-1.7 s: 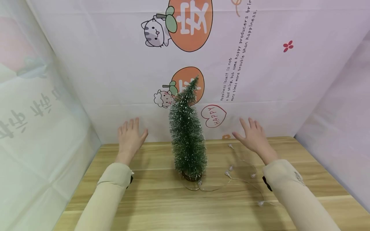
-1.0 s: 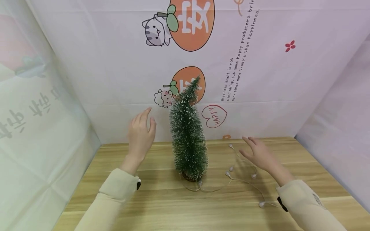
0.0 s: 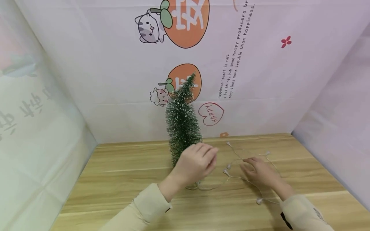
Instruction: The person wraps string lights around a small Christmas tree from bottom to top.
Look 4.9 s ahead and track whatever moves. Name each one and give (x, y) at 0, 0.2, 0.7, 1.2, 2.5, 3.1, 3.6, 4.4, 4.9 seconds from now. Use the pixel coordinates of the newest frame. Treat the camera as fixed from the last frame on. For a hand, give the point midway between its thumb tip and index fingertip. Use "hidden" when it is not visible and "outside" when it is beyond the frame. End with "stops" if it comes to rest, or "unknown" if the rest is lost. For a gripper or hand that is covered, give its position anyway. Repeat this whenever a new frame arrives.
white string lights: (239, 177) (239, 177) (239, 177) (240, 178) (239, 159) (241, 158) (245, 156) (253, 140) (255, 134)
left hand: (219, 152) (228, 164) (229, 177) (232, 183) (238, 162) (238, 156) (236, 142) (226, 131) (226, 133)
right hand: (246, 163) (247, 167) (251, 177) (253, 185) (248, 161) (249, 158) (262, 147) (288, 134) (307, 121)

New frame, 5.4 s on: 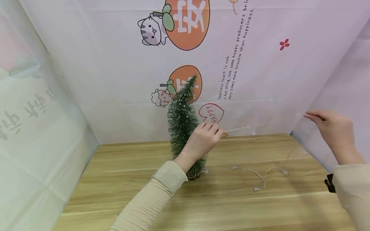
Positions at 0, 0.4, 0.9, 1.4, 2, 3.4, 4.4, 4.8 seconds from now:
white string lights: (254, 127) (256, 126) (256, 123) (248, 121) (258, 118) (256, 73) (250, 58) (241, 67)
left hand: (224, 131) (223, 130) (219, 130) (221, 132) (233, 140) (258, 69) (239, 45) (222, 36)
right hand: (312, 114) (329, 112) (323, 101) (319, 76) (298, 53) (264, 56) (256, 68) (250, 71)

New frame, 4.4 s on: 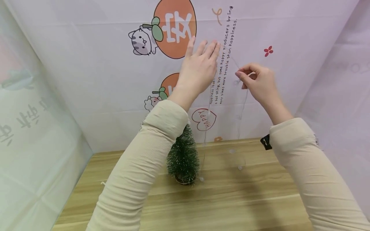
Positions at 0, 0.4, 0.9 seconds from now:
white string lights: (234, 64) (226, 72) (214, 72)
left hand: (222, 52) (206, 45) (188, 45)
right hand: (241, 73) (236, 76) (231, 77)

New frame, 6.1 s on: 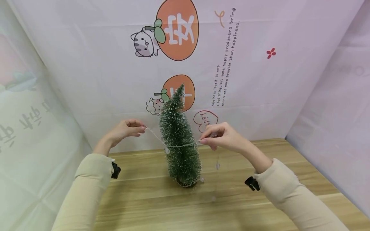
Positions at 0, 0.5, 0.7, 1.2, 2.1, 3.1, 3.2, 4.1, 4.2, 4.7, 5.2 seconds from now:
white string lights: (176, 147) (182, 158) (184, 158) (187, 159) (185, 163) (188, 159) (187, 159) (212, 125) (212, 125) (214, 118) (213, 117)
left hand: (148, 128) (156, 136) (158, 133) (171, 129) (211, 137) (208, 125) (208, 124) stops
right hand: (205, 142) (220, 143) (224, 140) (228, 131) (226, 130) (235, 133) (240, 134) (261, 122) (261, 118) (256, 93) (250, 80)

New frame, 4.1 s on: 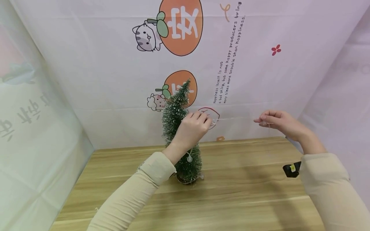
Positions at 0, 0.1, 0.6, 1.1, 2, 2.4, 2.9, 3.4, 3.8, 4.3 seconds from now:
white string lights: (214, 123) (214, 123) (217, 116) (215, 115) (214, 113) (212, 113) (211, 112) (195, 148) stops
left hand: (212, 119) (212, 119) (210, 118) (210, 119) (208, 120) (209, 120) (213, 123) (205, 106) (182, 79) (181, 52)
right hand: (264, 120) (264, 117) (261, 91) (254, 78) (253, 69) (247, 62) (239, 54) (232, 48) (226, 47) (213, 46)

